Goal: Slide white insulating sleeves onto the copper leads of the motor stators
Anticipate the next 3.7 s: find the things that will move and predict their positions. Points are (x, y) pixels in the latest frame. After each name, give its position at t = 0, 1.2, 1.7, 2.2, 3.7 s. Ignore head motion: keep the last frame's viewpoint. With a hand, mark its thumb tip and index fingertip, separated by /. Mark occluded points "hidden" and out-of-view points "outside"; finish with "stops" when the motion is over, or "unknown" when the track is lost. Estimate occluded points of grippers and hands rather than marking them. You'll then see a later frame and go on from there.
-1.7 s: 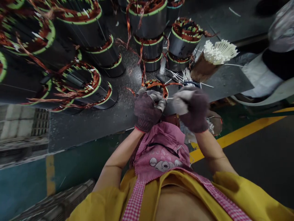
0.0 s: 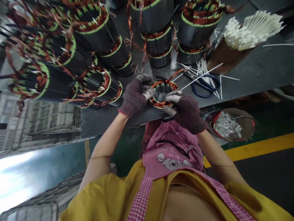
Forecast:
copper-wound motor stator: (163, 95) (164, 96) (159, 94) (160, 91) (159, 89)
thin white sleeve strip: (200, 77) (158, 86) (160, 79) (164, 73) (162, 70)
thin white sleeve strip: hidden hidden hidden (250, 46) (167, 99)
left hand: (153, 89)/(152, 81) (166, 109)/(169, 102) (167, 105)/(169, 99) (166, 102)/(164, 100) (165, 97)/(163, 91)
right hand: (163, 108)/(162, 102) (168, 94)/(169, 95) (247, 47)/(248, 48) (240, 77)/(236, 70) (169, 104)/(169, 104)

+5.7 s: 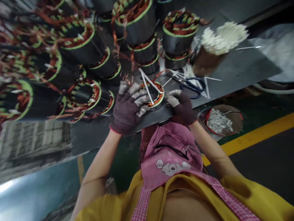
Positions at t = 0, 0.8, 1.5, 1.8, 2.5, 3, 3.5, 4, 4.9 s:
thin white sleeve strip: (151, 82) (148, 82) (143, 77) (142, 77) (141, 77) (141, 77) (142, 77) stops
thin white sleeve strip: (147, 88) (144, 91) (140, 90) stops
thin white sleeve strip: hidden (224, 59) (162, 116) (164, 115) (161, 113) (159, 109) (161, 108) (155, 104) (158, 106)
left hand: (146, 111)/(148, 104) (152, 111)/(153, 103) (152, 108)/(151, 99) (153, 108)/(150, 101) (153, 108)/(152, 101) (153, 107)/(150, 102) (153, 106)/(150, 101) (154, 106)/(152, 103) (155, 103)/(156, 101)
right hand: (165, 100)/(165, 100) (231, 66)/(227, 60) (176, 137)/(174, 134) (177, 136)/(174, 134) (172, 129)/(172, 128) (165, 120)/(164, 121) (162, 115)/(165, 107) (156, 111)/(158, 118) (159, 111)/(158, 111)

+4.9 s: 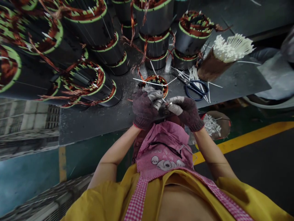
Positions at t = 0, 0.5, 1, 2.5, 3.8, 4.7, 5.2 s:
copper-wound motor stator: (154, 90) (155, 90) (154, 89) (154, 91) (154, 92) (146, 94) (146, 93)
thin white sleeve strip: (165, 101) (164, 101) (164, 98) (162, 79) (166, 70) hidden hidden
blue-handled scissors: (193, 88) (193, 88) (193, 88) (198, 84) (190, 89) (198, 90) (206, 88)
left hand: (161, 98)/(161, 97) (160, 98)/(161, 97) (162, 99)/(162, 97) (161, 99)/(159, 93) (155, 105)/(158, 100) (140, 109)/(142, 108) (145, 108)/(144, 98)
right hand: (167, 106)/(164, 106) (162, 105)/(163, 109) (161, 100)/(164, 101) (196, 88)/(200, 86) (192, 98)/(194, 93) (196, 90)/(201, 86) (167, 93)/(165, 91)

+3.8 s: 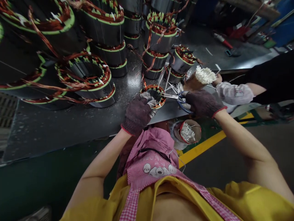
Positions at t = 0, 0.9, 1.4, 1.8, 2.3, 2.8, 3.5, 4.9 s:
copper-wound motor stator: (153, 98) (155, 97) (147, 98) (143, 99) (146, 98) (149, 97) (147, 96) (179, 81)
blue-handled scissors: (181, 99) (185, 101) (189, 100) stops
left hand: (154, 110)/(156, 105) (147, 110)/(153, 109) (145, 112)/(144, 102) (146, 111)/(140, 102) (149, 110)/(143, 101) (150, 113)/(140, 101) (152, 108)/(152, 100) (143, 104)/(139, 97)
right hand: (183, 106)/(183, 102) (184, 101)/(186, 99) (162, 101)/(159, 99) (164, 103)/(160, 100) (166, 103)/(161, 101) (166, 103)/(161, 101) (187, 104)/(187, 103) (175, 102)/(174, 100)

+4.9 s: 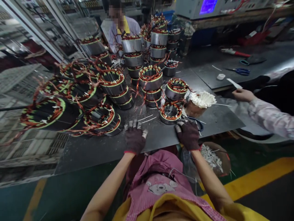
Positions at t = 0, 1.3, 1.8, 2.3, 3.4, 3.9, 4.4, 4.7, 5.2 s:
copper-wound motor stator: (151, 78) (152, 79) (144, 77) (141, 129) (151, 133) (153, 133) (151, 132) (151, 129) (151, 129)
left hand: (145, 130)/(142, 123) (147, 82)/(150, 79) (152, 79)/(148, 76) (152, 133)/(147, 134) (121, 117)/(126, 123) (156, 144)/(156, 131) (155, 144)/(155, 131) (158, 142)/(158, 131) (158, 138)/(158, 132)
right hand: (176, 126)/(177, 123) (167, 119)/(168, 109) (154, 130)/(153, 123) (160, 127)/(160, 122) (150, 145)/(151, 138) (156, 144)/(157, 138) (162, 140)/(161, 138) (211, 112)/(210, 110) (215, 113)/(207, 109)

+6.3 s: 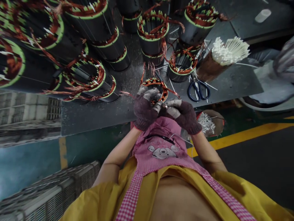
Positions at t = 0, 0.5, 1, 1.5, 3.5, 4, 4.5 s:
thin white sleeve strip: (164, 106) (163, 102) (163, 103) (169, 94) (189, 80) (190, 76) (189, 78)
thin white sleeve strip: hidden hidden hidden hidden (246, 61) (176, 100) (164, 95)
left hand: (160, 100)/(157, 94) (161, 99)/(159, 100) (162, 102)/(161, 101) (162, 102)/(162, 100) (163, 103)/(163, 100) (165, 102)/(162, 97) (163, 102)/(160, 100)
right hand: (164, 108)/(162, 108) (165, 105)/(164, 108) (163, 104)/(163, 106) (172, 101)/(170, 96) (234, 65)/(228, 63) (181, 122)/(180, 119) (173, 112)/(170, 111)

